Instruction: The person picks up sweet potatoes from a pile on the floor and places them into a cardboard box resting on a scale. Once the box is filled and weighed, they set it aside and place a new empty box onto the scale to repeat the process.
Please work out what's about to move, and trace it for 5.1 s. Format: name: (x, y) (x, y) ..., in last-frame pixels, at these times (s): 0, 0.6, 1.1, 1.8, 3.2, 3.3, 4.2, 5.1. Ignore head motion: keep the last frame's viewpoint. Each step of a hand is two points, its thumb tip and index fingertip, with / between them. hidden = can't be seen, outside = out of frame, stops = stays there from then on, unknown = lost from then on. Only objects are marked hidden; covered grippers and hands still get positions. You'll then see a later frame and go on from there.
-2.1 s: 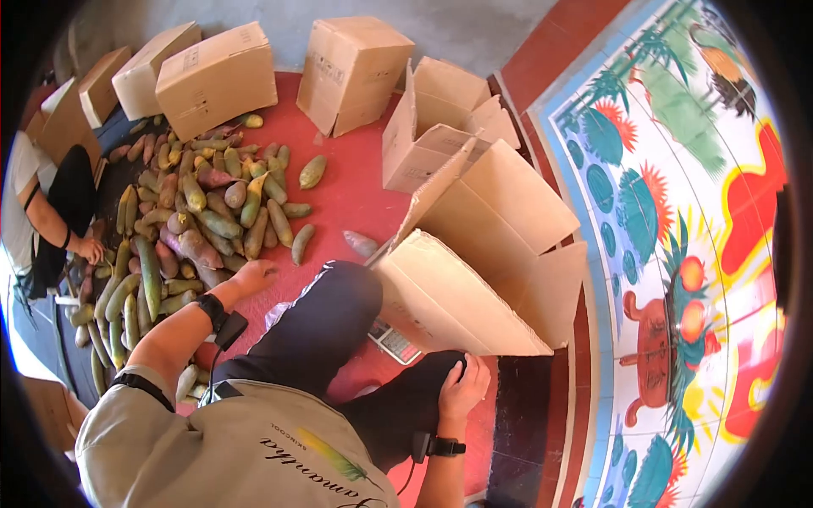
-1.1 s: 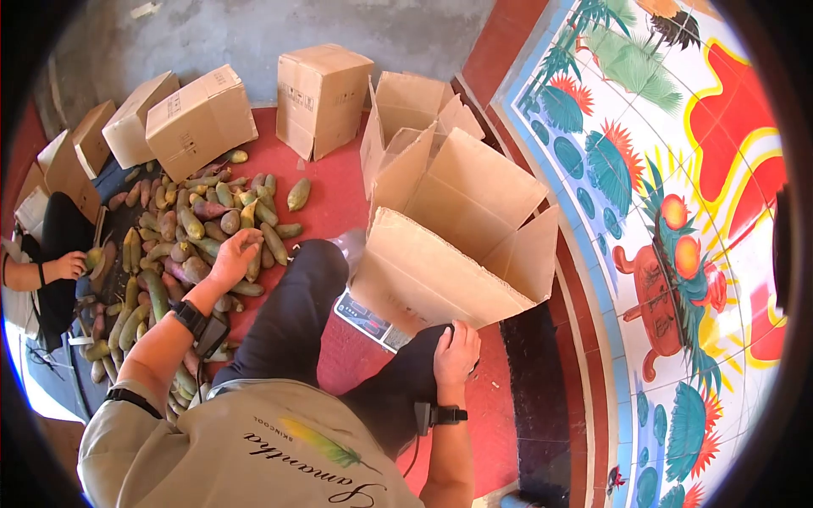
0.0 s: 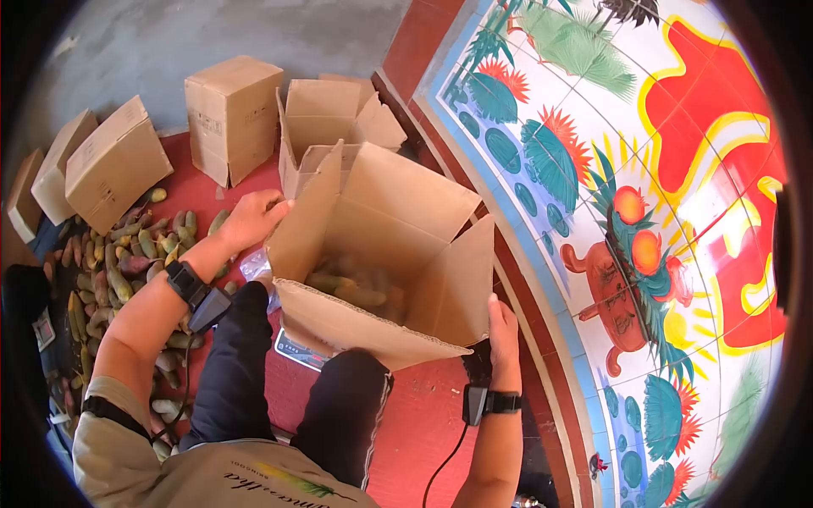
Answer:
open cardboard box with sweet potatoes: (379, 260) (384, 262) (460, 334) (482, 489) (488, 505) (485, 504) outside outside
left hand: (288, 203)/(285, 206) (300, 222)/(288, 226) (392, 256)/(381, 254) (441, 452)/(432, 445) (301, 322)/(307, 305) (300, 323)/(306, 307) (306, 320)/(311, 306) (304, 330)/(305, 313)
right hand: (492, 296)/(482, 308) (480, 304)/(478, 319) (523, 417)/(511, 422) outside (433, 450)/(432, 451) (421, 460)/(421, 461) outside (424, 507)/(428, 504)

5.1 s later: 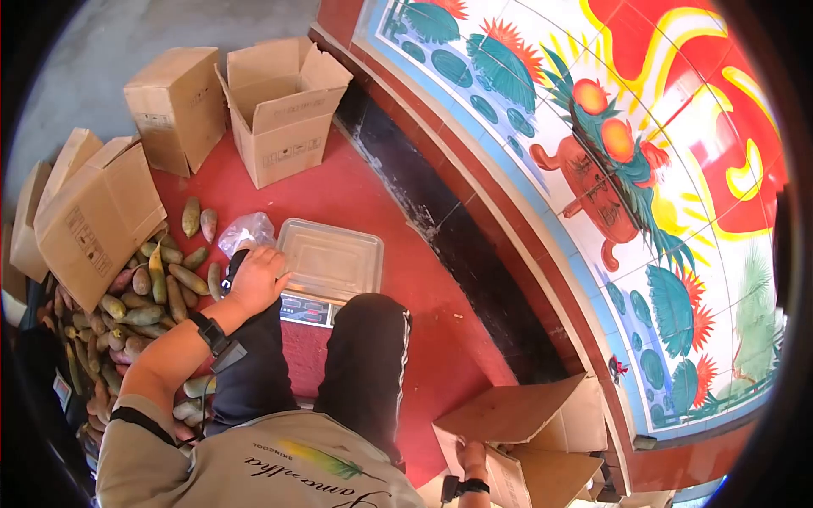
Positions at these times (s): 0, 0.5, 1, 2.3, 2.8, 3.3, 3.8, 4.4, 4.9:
right hand: (456, 443)/(459, 437) (493, 496)/(501, 493) outside (551, 407)/(554, 406) (470, 430)/(482, 425) unknown

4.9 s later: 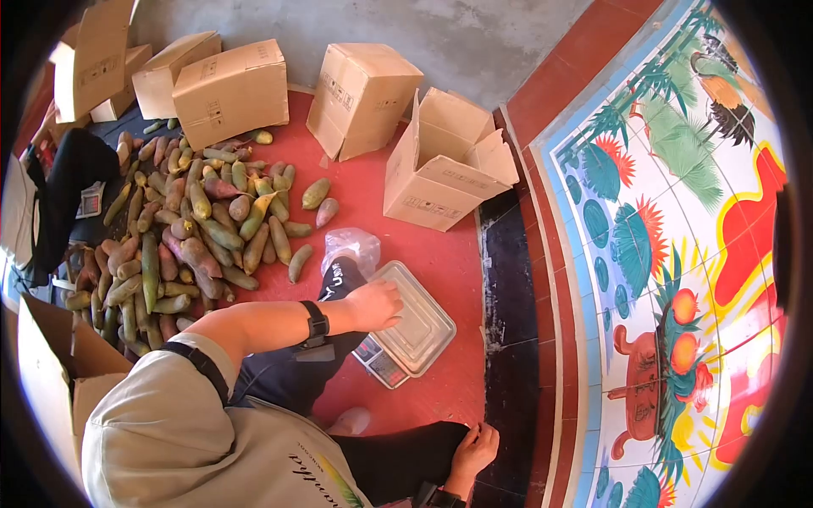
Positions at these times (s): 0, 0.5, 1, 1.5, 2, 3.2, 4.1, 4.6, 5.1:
large cardboard box with worn flaps: (63, 368) (63, 368) (63, 368) (63, 368) (63, 368) (171, 224) (245, 170) (234, 167) hidden
left hand: (396, 322)/(391, 308) (396, 317)/(390, 306) (393, 321)/(388, 309) (394, 321)/(388, 310) (388, 300)/(388, 287) (261, 145)/(240, 140) (301, 9)/(265, 16) (349, 20)/(306, 19) unknown
right hand: (479, 428)/(482, 426) (491, 437)/(494, 435) (495, 434)/(496, 433) (495, 434)/(496, 433) (496, 435)/(497, 433) (492, 434)/(492, 431) (488, 427)/(487, 426) (476, 407)/(479, 407) unknown

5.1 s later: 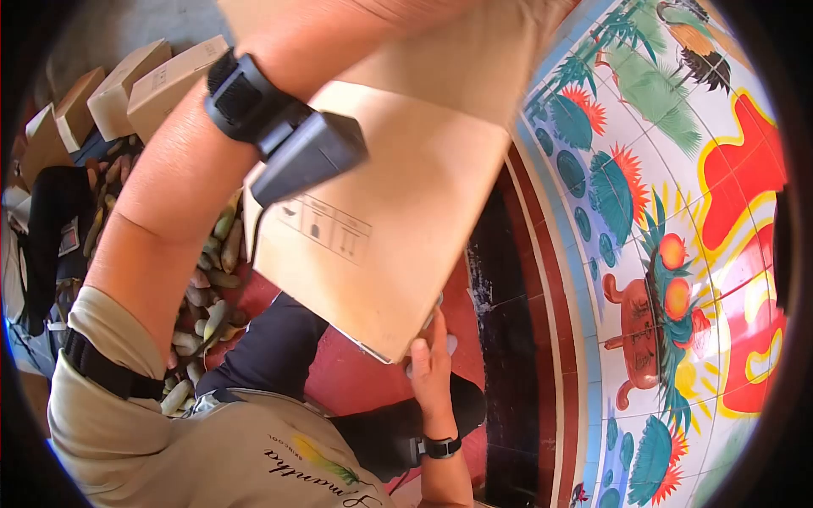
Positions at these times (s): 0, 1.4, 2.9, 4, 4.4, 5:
large cardboard box with worn flaps: hidden (455, 263) (447, 255) stops

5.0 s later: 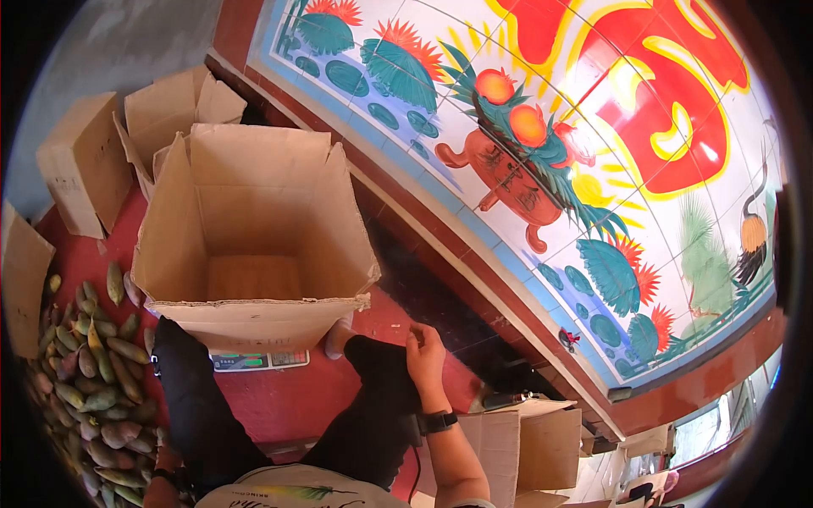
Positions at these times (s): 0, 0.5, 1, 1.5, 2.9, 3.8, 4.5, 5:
yellow-green sweet potato: hidden hidden hidden (160, 427) (150, 411) (142, 222) (222, 282) hidden
left hand: (178, 456)/(161, 436) (182, 451)/(171, 441) (168, 444)/(165, 444) (164, 452)/(160, 451) (140, 413)/(140, 414) (74, 221)/(89, 251) (214, 280)/(205, 284) (201, 285)/(193, 284)
right hand: (412, 334)/(415, 326) (410, 336)/(412, 330) (413, 335)/(413, 326) (417, 335)/(418, 329) (412, 338)/(413, 333) (409, 339)/(410, 334) (402, 337)/(403, 333) (395, 335)/(396, 333)

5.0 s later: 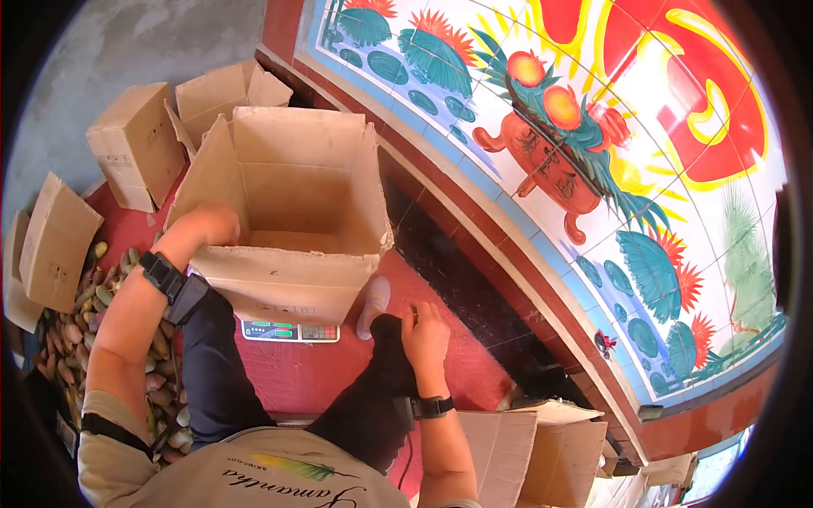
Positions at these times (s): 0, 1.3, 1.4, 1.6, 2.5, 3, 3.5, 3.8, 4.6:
long greenish sweet potato: (129, 365) (129, 365) (129, 365) (129, 365) (129, 365) (129, 365) (129, 365) (136, 366) (174, 388)
left hand: (232, 244)/(226, 243) (252, 208)/(236, 212) (251, 207)/(232, 213) (242, 243)/(226, 239) (231, 266)/(222, 254) (149, 313)/(144, 301) (126, 382)/(113, 363) (129, 384)/(121, 370) (173, 413)/(171, 412)
right hand: (412, 310)/(415, 307) (388, 303)/(395, 302) (382, 300)/(389, 299) (373, 298)/(380, 295) (367, 285)/(376, 276) (382, 285)/(390, 275) (391, 287)/(398, 281) (391, 289)/(399, 285) (397, 293)/(403, 290)

